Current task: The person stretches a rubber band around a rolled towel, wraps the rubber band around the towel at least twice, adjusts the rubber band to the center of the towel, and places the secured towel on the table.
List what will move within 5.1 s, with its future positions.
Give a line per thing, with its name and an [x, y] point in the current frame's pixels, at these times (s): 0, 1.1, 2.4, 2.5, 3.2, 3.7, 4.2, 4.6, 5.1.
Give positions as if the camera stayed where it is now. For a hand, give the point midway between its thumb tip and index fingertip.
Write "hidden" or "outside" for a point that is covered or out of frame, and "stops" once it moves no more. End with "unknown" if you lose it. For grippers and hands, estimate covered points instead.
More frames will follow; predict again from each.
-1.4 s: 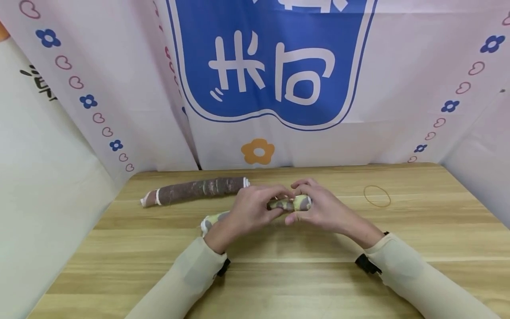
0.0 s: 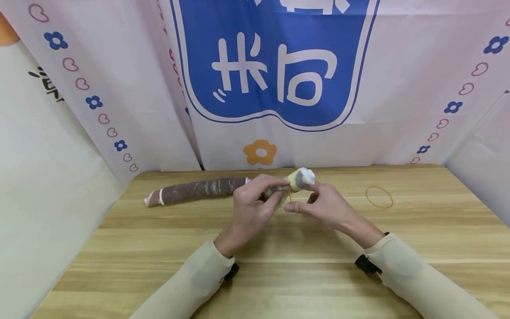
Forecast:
yellow and gray rolled towel: [292, 183] [266, 218] [273, 225] [272, 225] [273, 226] [273, 227] [270, 226] stops
orange rubber band: [290, 196] [288, 183] [292, 186] [292, 186] [297, 191] [299, 191] [294, 188] [293, 185] [289, 184]
left hand: [280, 187] [273, 175] [282, 187] [283, 187] [284, 188] [284, 187] [278, 184] stops
right hand: [281, 200] [284, 190] [288, 191] [289, 192] [293, 199] [296, 196] [293, 194] [291, 189] [285, 193]

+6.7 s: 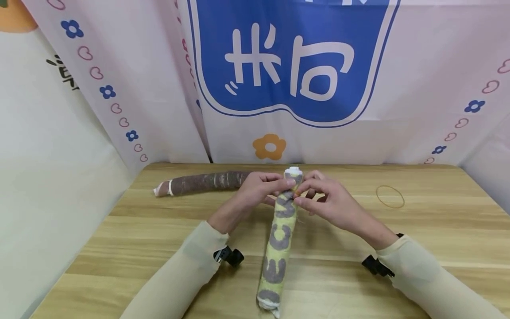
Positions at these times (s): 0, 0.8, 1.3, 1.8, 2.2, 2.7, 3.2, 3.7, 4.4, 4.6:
yellow and gray rolled towel: [282, 236] [286, 235] [289, 230] [298, 227] [296, 231] [300, 231] [298, 231] [300, 230] [298, 234] [299, 234]

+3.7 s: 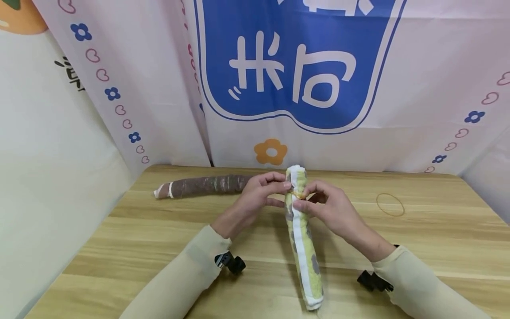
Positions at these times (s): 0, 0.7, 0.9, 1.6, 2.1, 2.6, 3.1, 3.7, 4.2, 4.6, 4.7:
right hand: [291, 202] [286, 207] [286, 207] [286, 211] [285, 207] [290, 207] [288, 201] [285, 206] [290, 201] [291, 204] [292, 200]

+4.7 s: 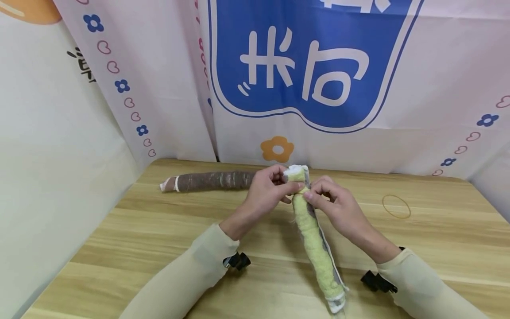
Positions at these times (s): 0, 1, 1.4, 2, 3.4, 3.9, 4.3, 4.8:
yellow and gray rolled towel: [312, 237] [312, 239] [312, 235] [303, 235] [303, 226] [302, 229] [294, 231] [297, 230]
right hand: [299, 198] [293, 209] [293, 206] [294, 200] [299, 197] [297, 201] [295, 208] [294, 204]

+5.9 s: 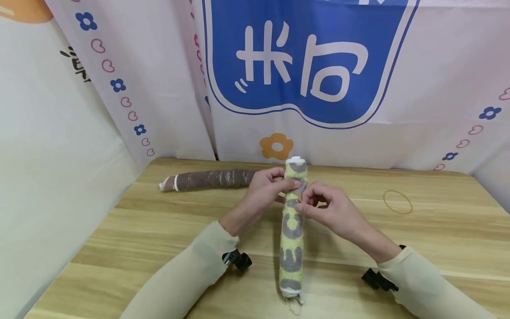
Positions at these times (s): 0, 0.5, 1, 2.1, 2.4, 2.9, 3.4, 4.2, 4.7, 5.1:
yellow and gray rolled towel: [292, 226] [304, 227] [309, 224] [304, 216] [302, 219] [304, 218] [307, 215] [307, 215] [303, 218] [304, 220]
orange rubber band: [299, 198] [301, 195] [309, 196] [306, 189] [304, 191] [305, 190] [308, 186] [308, 186] [305, 186] [301, 195]
left hand: [291, 181] [292, 180] [295, 180] [290, 173] [292, 174] [293, 173] [297, 172] [299, 174] [294, 181] [290, 182]
right hand: [294, 207] [300, 207] [295, 202] [299, 195] [298, 198] [297, 197] [303, 192] [302, 193] [299, 192] [294, 203]

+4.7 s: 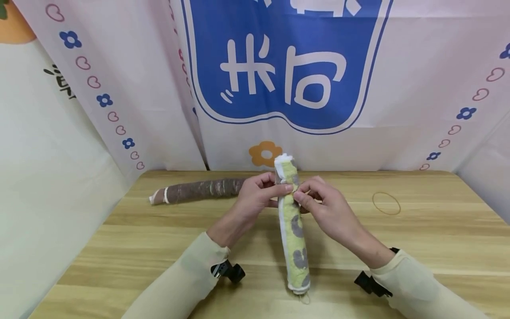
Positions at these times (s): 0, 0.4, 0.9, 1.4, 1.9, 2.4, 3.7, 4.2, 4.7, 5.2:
yellow and gray rolled towel: [292, 223] [292, 225] [289, 221] [285, 221] [284, 222] [291, 222] [292, 217] [283, 215] stops
orange rubber band: [292, 191] [288, 201] [285, 198] [288, 194] [286, 203] [285, 194] [290, 192] [290, 193] [285, 201] [286, 198]
right hand: [287, 198] [282, 209] [281, 206] [286, 200] [282, 211] [286, 199] [286, 198] [283, 198] [279, 209] [281, 202]

